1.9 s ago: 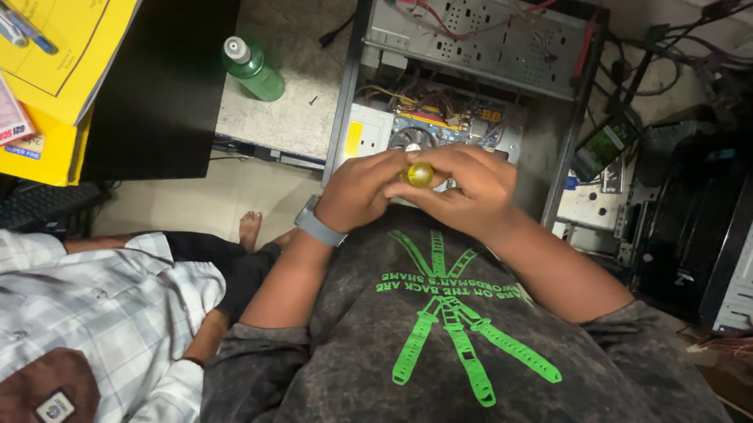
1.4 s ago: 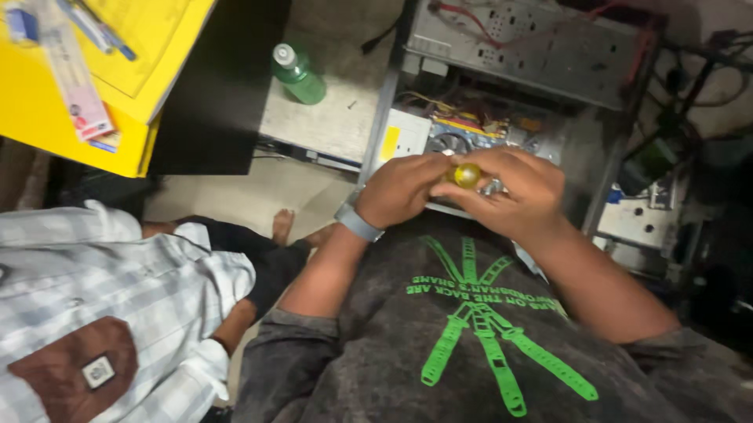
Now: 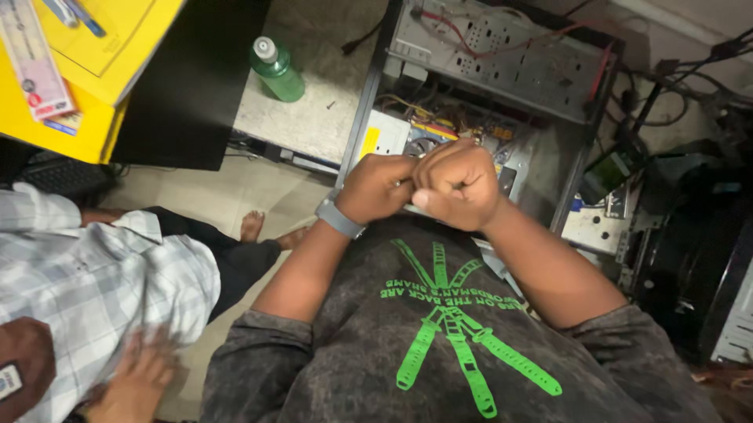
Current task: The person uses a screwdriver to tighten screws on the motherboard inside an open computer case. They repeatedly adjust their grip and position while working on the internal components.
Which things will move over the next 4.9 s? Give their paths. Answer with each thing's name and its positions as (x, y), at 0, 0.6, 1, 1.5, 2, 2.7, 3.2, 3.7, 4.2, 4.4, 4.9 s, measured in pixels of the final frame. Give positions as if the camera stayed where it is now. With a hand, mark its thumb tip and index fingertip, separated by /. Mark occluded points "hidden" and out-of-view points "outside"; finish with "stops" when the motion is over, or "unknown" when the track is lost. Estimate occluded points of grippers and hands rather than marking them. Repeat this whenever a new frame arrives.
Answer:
yellow screwdriver: (438, 183) (426, 160) (427, 176) (429, 162) (428, 169) (431, 178) (434, 177) (421, 173) (423, 177) (426, 169) (429, 170)
left hand: (418, 181)/(419, 175) (415, 167)/(413, 159) (420, 182)/(418, 166) (412, 172)/(411, 166) (411, 179)/(414, 169) (414, 184)/(414, 173) (412, 177)/(414, 165) (399, 180)/(408, 170) (413, 178)/(403, 169) (408, 179)/(408, 163) (410, 181)/(414, 169)
right hand: (416, 192)/(467, 191) (426, 127)/(419, 156) (438, 177)/(445, 193) (424, 165)/(423, 167) (445, 173)/(464, 184) (432, 198)/(453, 197) (411, 172)/(422, 181) (417, 173)/(444, 190) (410, 172)/(414, 195) (426, 148)/(419, 172) (421, 154)/(427, 184)

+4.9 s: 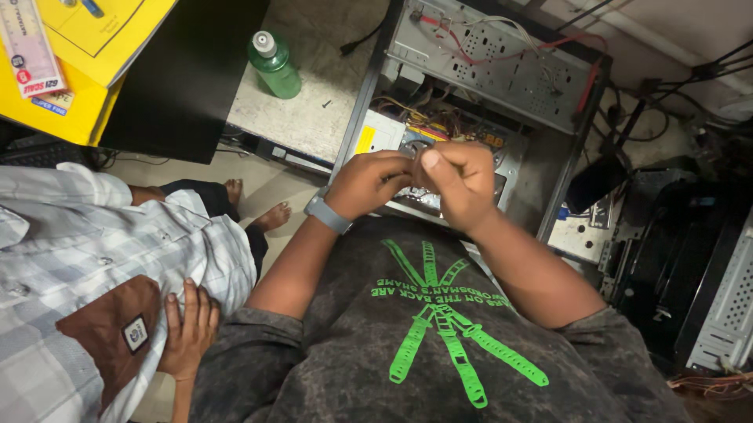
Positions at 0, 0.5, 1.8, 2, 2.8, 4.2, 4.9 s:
right hand: (431, 155)/(432, 186) (414, 167)/(436, 188) (425, 152)/(437, 175) (427, 156)/(441, 178) (415, 182)/(435, 188) (427, 168)/(431, 173) (446, 163)/(442, 155)

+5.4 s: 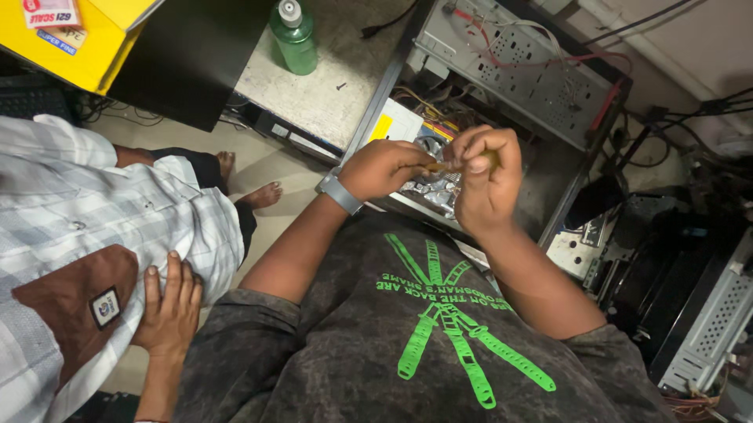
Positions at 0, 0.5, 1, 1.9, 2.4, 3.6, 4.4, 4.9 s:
yellow screwdriver: (456, 165) (457, 164) (453, 174) (469, 183) (586, 227) (461, 193) (460, 178) (461, 175)
left hand: (421, 173)/(433, 164) (421, 172)/(432, 166) (422, 181)/(429, 172) (406, 136)/(412, 120) (396, 130)/(397, 113) (402, 136)/(407, 121) (421, 179)/(435, 171) (416, 173)/(434, 167)
right hand: (474, 163)/(472, 152) (471, 161)/(472, 154) (465, 177)/(466, 176) (503, 202)/(517, 209) (740, 294)/(688, 278) (509, 204)/(495, 223) (490, 179)/(481, 183) (487, 170)/(484, 173)

